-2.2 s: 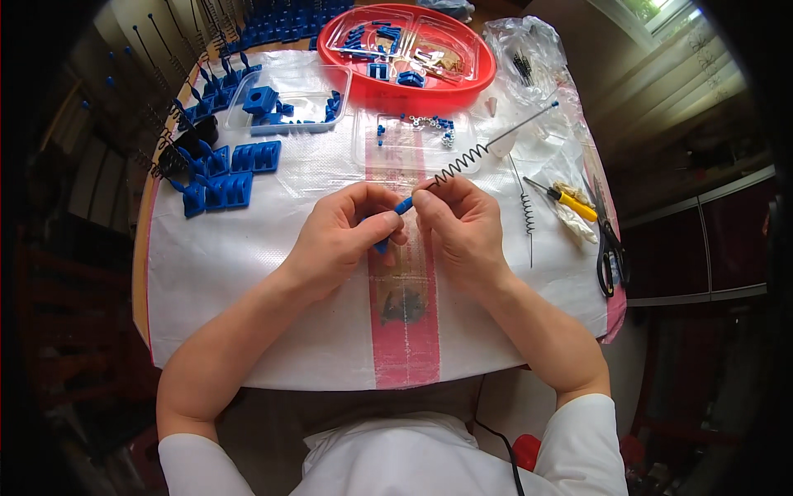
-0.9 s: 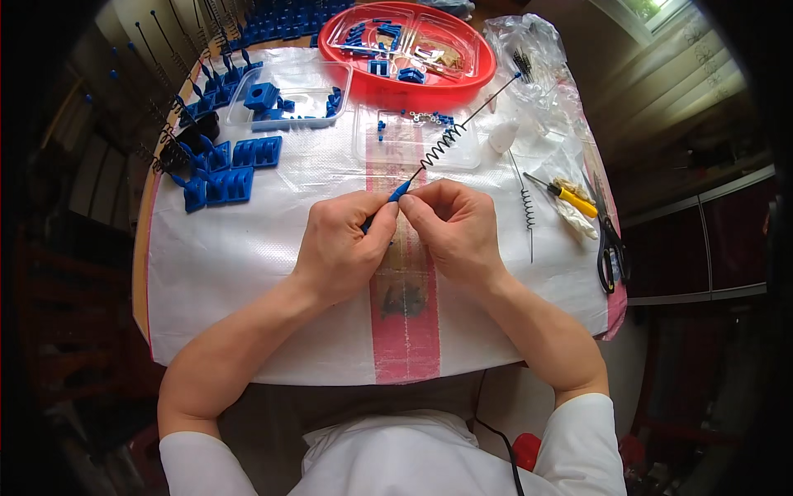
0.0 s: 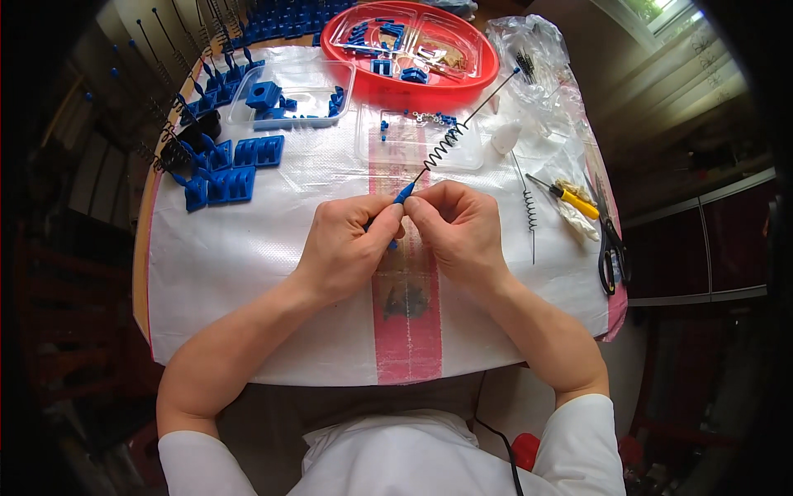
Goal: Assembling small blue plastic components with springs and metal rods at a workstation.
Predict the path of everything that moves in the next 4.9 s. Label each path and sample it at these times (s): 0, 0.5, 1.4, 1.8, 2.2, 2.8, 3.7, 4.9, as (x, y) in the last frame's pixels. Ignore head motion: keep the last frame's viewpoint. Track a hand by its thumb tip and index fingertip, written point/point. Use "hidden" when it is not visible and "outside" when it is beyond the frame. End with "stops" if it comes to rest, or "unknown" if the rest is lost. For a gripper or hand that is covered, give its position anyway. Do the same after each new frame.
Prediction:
left hand: (395, 208)/(403, 221) (399, 209)/(412, 221) (402, 209)/(416, 230) (403, 211)/(420, 224) (404, 212)/(417, 225) (401, 212)/(416, 225) (402, 212)/(415, 225) (399, 208)/(417, 219)
right hand: (411, 202)/(410, 211) (419, 195)/(413, 209) (425, 186)/(417, 194) (423, 186)/(417, 197) (421, 188)/(419, 201) (422, 190)/(417, 201) (419, 191)/(417, 202) (419, 201)/(408, 197)

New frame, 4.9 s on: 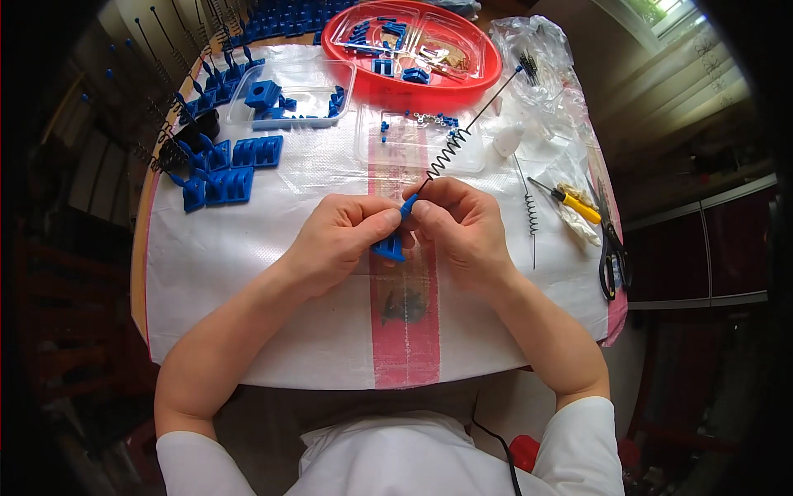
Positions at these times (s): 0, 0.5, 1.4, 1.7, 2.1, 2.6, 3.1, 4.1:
right hand: (418, 205)/(407, 201) (412, 217)/(406, 210) (415, 217)/(409, 216) (415, 216)/(413, 217) stops

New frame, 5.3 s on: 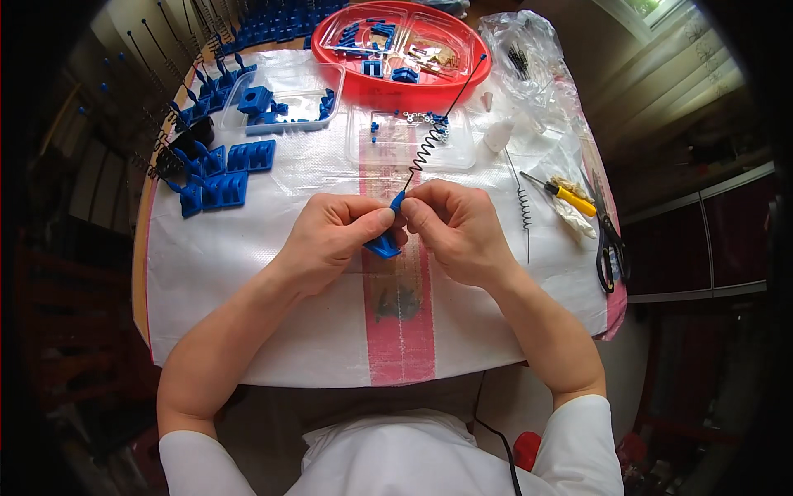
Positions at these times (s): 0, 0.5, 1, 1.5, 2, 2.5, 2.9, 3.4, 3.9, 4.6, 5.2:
blue plastic mount with black coiled antenna: (418, 162) (392, 148) (385, 146) (383, 152) (346, 150) (336, 147) (331, 152) (334, 157) (332, 158) (331, 159) (336, 155)
left hand: (391, 213)/(404, 221) (379, 199)/(399, 203) (380, 201)/(400, 193) (388, 211)/(401, 188) (375, 200)/(380, 182) (341, 174)/(367, 174) (348, 176)/(365, 172) (360, 192)/(363, 183) (362, 203)/(366, 183) (359, 196)/(368, 184) (360, 197)/(368, 182)
right hand: (406, 207)/(403, 210) (421, 197)/(421, 186) (404, 213)/(395, 195) (405, 201)/(403, 195) (395, 220)/(420, 208) (387, 233)/(412, 200) (392, 227)/(419, 181) (386, 238)/(416, 181) (404, 219)/(434, 167) (403, 219)/(427, 171) (391, 236)/(422, 173)

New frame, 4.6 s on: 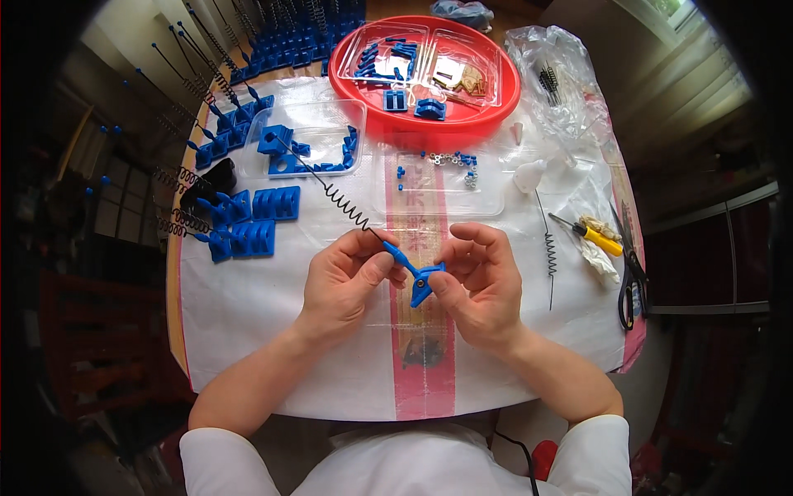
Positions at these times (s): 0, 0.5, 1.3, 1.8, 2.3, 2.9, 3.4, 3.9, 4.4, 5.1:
blue plastic mount with black coiled antenna: (357, 218) (362, 216) (362, 210) (374, 206) (394, 196) (406, 209) (399, 207) (405, 219) (433, 232) (438, 224)
left hand: (387, 257)/(395, 241) (387, 258)/(395, 239) (384, 253)/(394, 233) (381, 256)/(400, 230) (397, 262)/(408, 230) (404, 270)/(421, 242) (411, 268)/(414, 237) (416, 277)/(405, 241) (409, 264)/(403, 255) (419, 278)/(439, 280)
right hand: (430, 281)/(454, 229) (418, 297)/(449, 236) (429, 275)/(439, 233) (412, 297)/(429, 250) (418, 292)/(432, 265) (446, 269)/(434, 247) (447, 260)/(448, 240) (437, 250)/(438, 223) (431, 252)/(430, 213) (440, 242)/(438, 205)

